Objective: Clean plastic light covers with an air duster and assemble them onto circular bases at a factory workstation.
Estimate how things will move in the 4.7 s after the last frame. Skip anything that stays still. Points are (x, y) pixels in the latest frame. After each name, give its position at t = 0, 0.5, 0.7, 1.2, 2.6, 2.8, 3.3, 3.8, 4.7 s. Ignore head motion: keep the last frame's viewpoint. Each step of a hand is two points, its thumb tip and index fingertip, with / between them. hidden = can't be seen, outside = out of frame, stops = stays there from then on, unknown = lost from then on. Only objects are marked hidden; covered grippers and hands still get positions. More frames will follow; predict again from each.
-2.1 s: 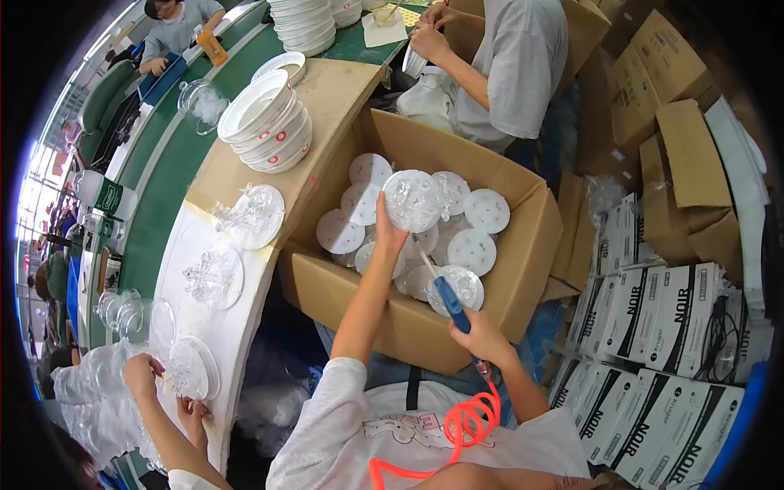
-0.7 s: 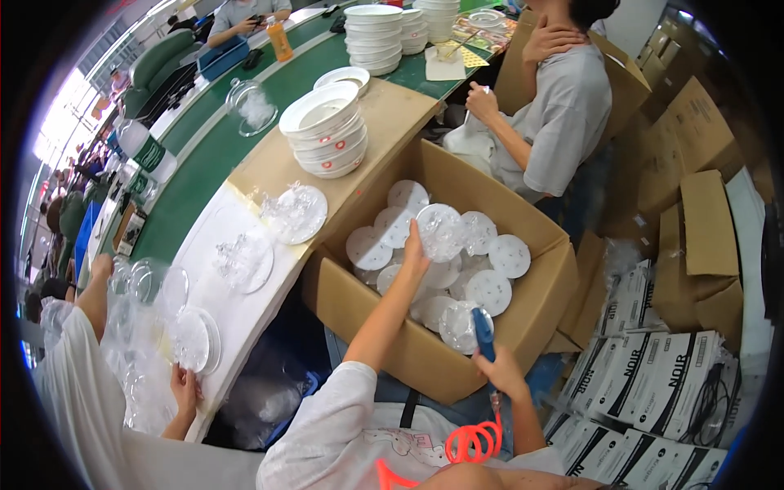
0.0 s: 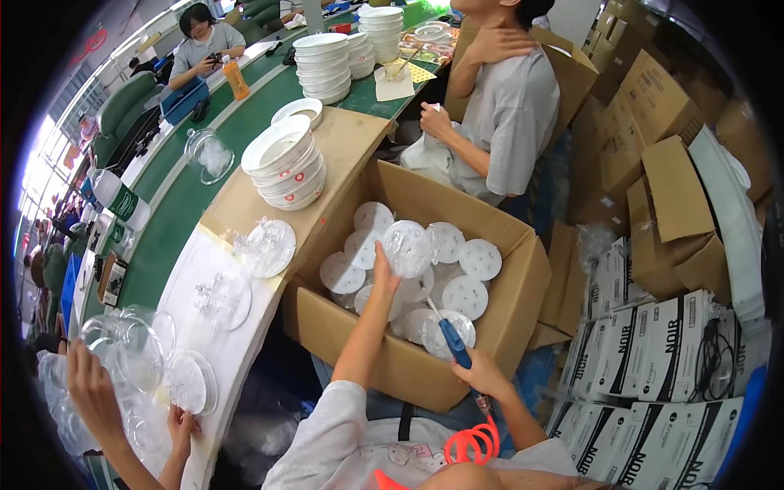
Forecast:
blue air duster gun with red coiled hose: (454, 342) (464, 337) (449, 338) (487, 337) (476, 338) (477, 339) (471, 346) stops
clear plastic ornament on white disc: (407, 249) (410, 250) (394, 248) (209, 270) (206, 242) (221, 242) (215, 241) stops
left hand: (377, 240)/(397, 234) (379, 241)/(399, 234) (361, 241)/(381, 234) (168, 297)/(184, 271) (174, 237)/(186, 237) (187, 235)/(201, 249) (163, 205)/(168, 193) (384, 277)/(375, 277) (387, 280)/(379, 278)
right hand: (453, 366)/(457, 365) (460, 360)/(463, 359) (448, 359)/(452, 360) (473, 361)/(471, 358) (461, 363)/(458, 362) (463, 363)/(460, 363) (459, 369)/(457, 369) (454, 366)/(450, 369) (455, 363)/(450, 368)

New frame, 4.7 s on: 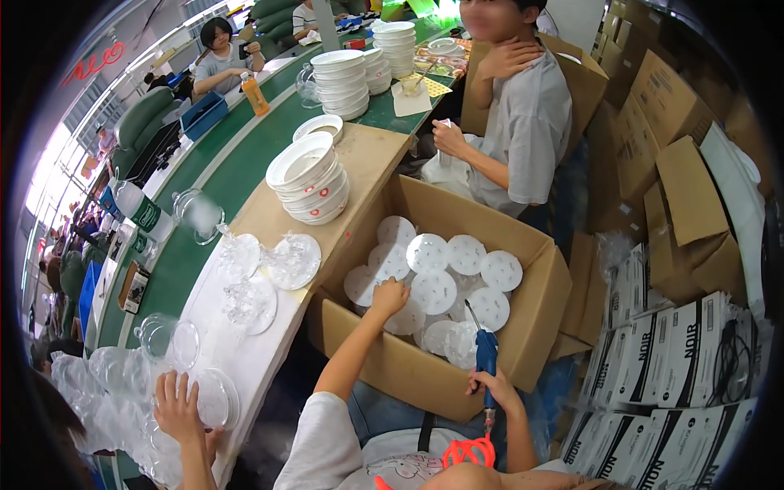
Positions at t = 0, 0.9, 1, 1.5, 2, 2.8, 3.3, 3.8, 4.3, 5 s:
blue air duster gun with red coiled hose: (486, 353) (480, 356) (481, 356) (479, 363) (480, 363) (494, 358) (471, 360) (465, 361) (465, 362) (460, 373)
clear plastic ornament on white disc: (466, 344) (466, 344) (466, 344) (466, 344) (468, 346) (450, 296) (443, 263) stops
left hand: (409, 291)/(401, 289) (420, 288)/(410, 272) (420, 284)/(408, 268) (448, 286)/(441, 262) (475, 343)/(475, 326) (449, 289)/(447, 276) (429, 254)/(432, 247) stops
right hand: (476, 372)/(471, 377) (471, 376)/(467, 379) (472, 377)/(468, 380) (470, 382)/(469, 386) (471, 384)/(466, 384) (481, 380)/(477, 377) (460, 382)/(457, 382) (455, 384)/(453, 383) (455, 385)/(453, 383) (447, 394)/(448, 392)

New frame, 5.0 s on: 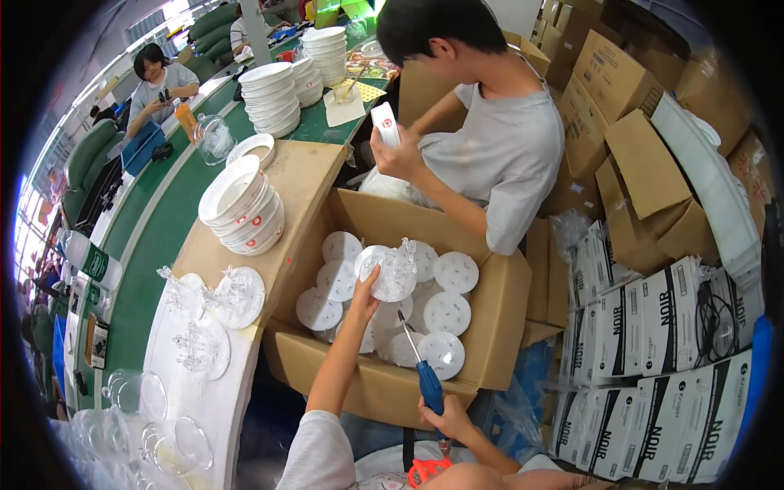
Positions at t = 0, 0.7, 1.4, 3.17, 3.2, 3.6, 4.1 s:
blue air duster gun with red coiled hose: (430, 386) (434, 384) (429, 389) (449, 367) (448, 367) (435, 375) (419, 381)
clear plastic ornament on white disc: (392, 273) (385, 273) (381, 269) (369, 262) stops
left hand: (377, 265)/(378, 259) (370, 265)/(371, 258) (369, 265)/(370, 257) (349, 261)/(358, 251) (347, 261)/(356, 251) (354, 264)/(357, 252) (345, 262)/(353, 250)
right hand: (420, 410)/(421, 407) (425, 408)/(425, 407) (424, 411)/(425, 411) (437, 393)/(436, 393) (437, 391)/(436, 391) (431, 397)/(432, 395) (419, 403)/(422, 395)

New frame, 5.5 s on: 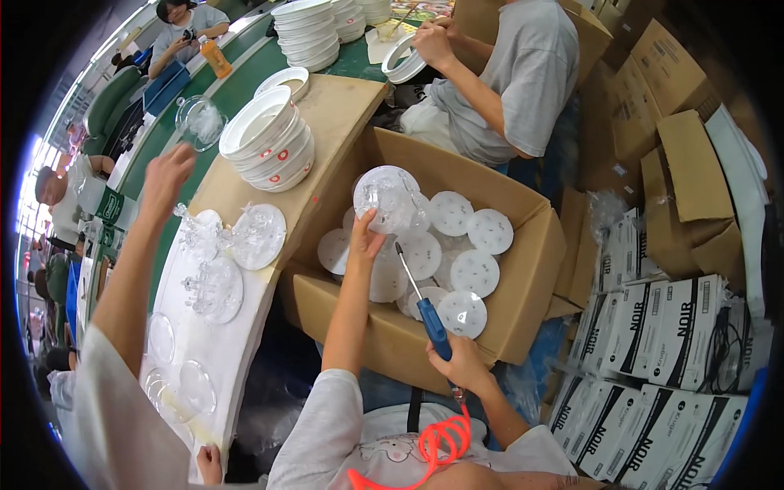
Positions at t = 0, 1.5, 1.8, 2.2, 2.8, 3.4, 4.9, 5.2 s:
blue air duster gun with red coiled hose: (434, 327) (424, 315) (437, 310) (451, 304) (403, 302) (357, 298) hidden hidden
clear plastic ornament on white disc: (387, 201) (383, 202) (387, 200) (381, 207) (311, 210) (158, 261) (188, 306) (178, 328)
white circular ring base: (256, 121) (256, 121) (256, 121) (256, 121) (256, 121) (265, 125) (213, 292) (214, 301)
left hand: (375, 210)/(375, 192) (348, 200)/(372, 187) (351, 199)/(375, 185) (341, 201)/(366, 191) (251, 213)/(280, 195) (133, 292)/(140, 264) (184, 326)/(182, 306) (169, 345)/(164, 323)
right hand: (429, 354)/(430, 346) (425, 336)/(432, 330) (435, 332)/(442, 329) (436, 322)/(437, 330) (384, 314)/(403, 300) (240, 157)/(252, 151) (236, 287)/(237, 290) (237, 297)/(254, 294)

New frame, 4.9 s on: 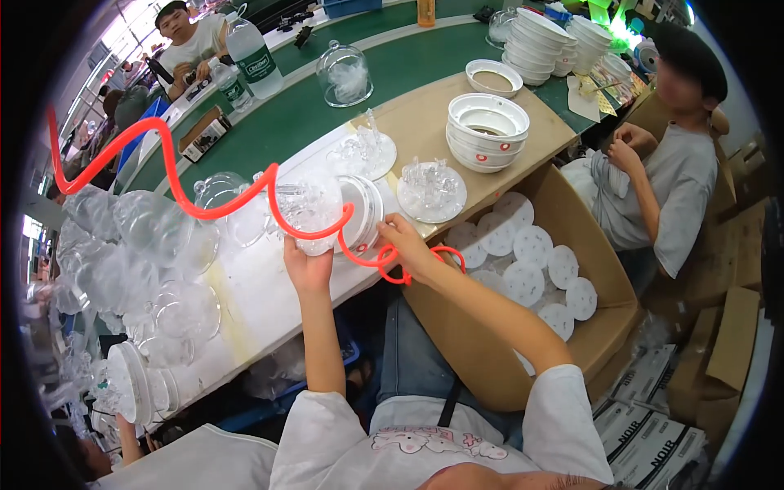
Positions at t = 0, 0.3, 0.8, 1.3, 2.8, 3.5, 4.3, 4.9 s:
clear plastic ornament on white disc: (306, 208) (287, 223) (319, 186) (345, 186) (344, 230) (342, 230) (263, 262) (264, 260)
white circular ring base: (355, 213) (352, 222) (352, 234) (338, 236) (351, 241) (347, 242) (272, 267) (271, 268)
white circular ring base: (488, 119) (488, 119) (488, 119) (488, 119) (488, 119) (488, 119) (485, 118) (495, 90)
left hand: (289, 224)/(299, 204) (265, 234)/(274, 209) (281, 206)/(299, 180) (343, 254)/(280, 238) (357, 267)/(301, 235) (356, 265)/(304, 238) (283, 296)/(239, 281) (276, 292)/(245, 276)
right hand: (380, 222)/(375, 225) (383, 233)/(388, 237) (367, 230)/(391, 197) (345, 141)/(347, 131) (309, 203)/(311, 187) (311, 198)/(314, 189) (487, 151)/(487, 133) (500, 91)/(506, 90)

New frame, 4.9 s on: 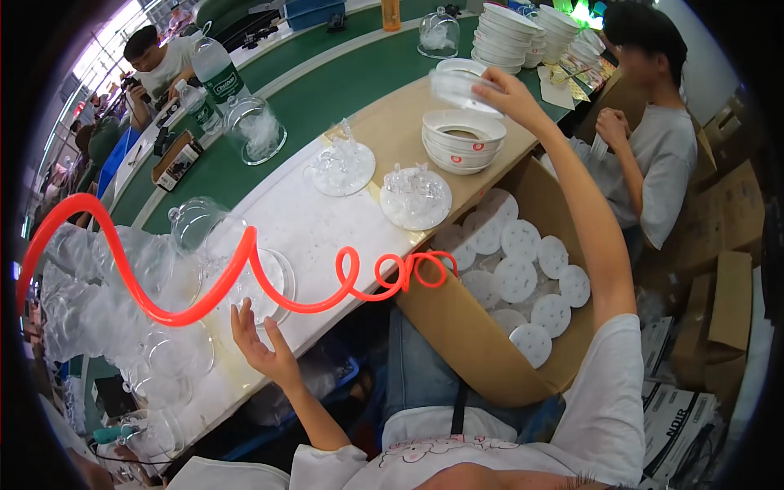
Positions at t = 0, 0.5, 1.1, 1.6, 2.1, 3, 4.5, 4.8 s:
clear plastic ornament on white disc: (342, 165) (342, 165) (342, 165) (339, 170) (338, 169) (330, 227) (335, 232) (329, 230)
white circular ring base: (468, 88) (333, 210) (322, 243) (330, 243) (332, 245) stops
left hand: (267, 319)/(234, 306) (353, 257)/(320, 228) (339, 285)/(337, 276) (351, 278)/(342, 262) (356, 284)/(301, 260) (359, 270)/(301, 256) stops
right hand: (474, 88)/(480, 87) (378, 178)/(360, 187) (361, 207)/(364, 204) (354, 134)/(350, 136) (337, 143)/(347, 147) (310, 179)/(310, 172) (316, 184)/(318, 175) (316, 182)/(318, 174)

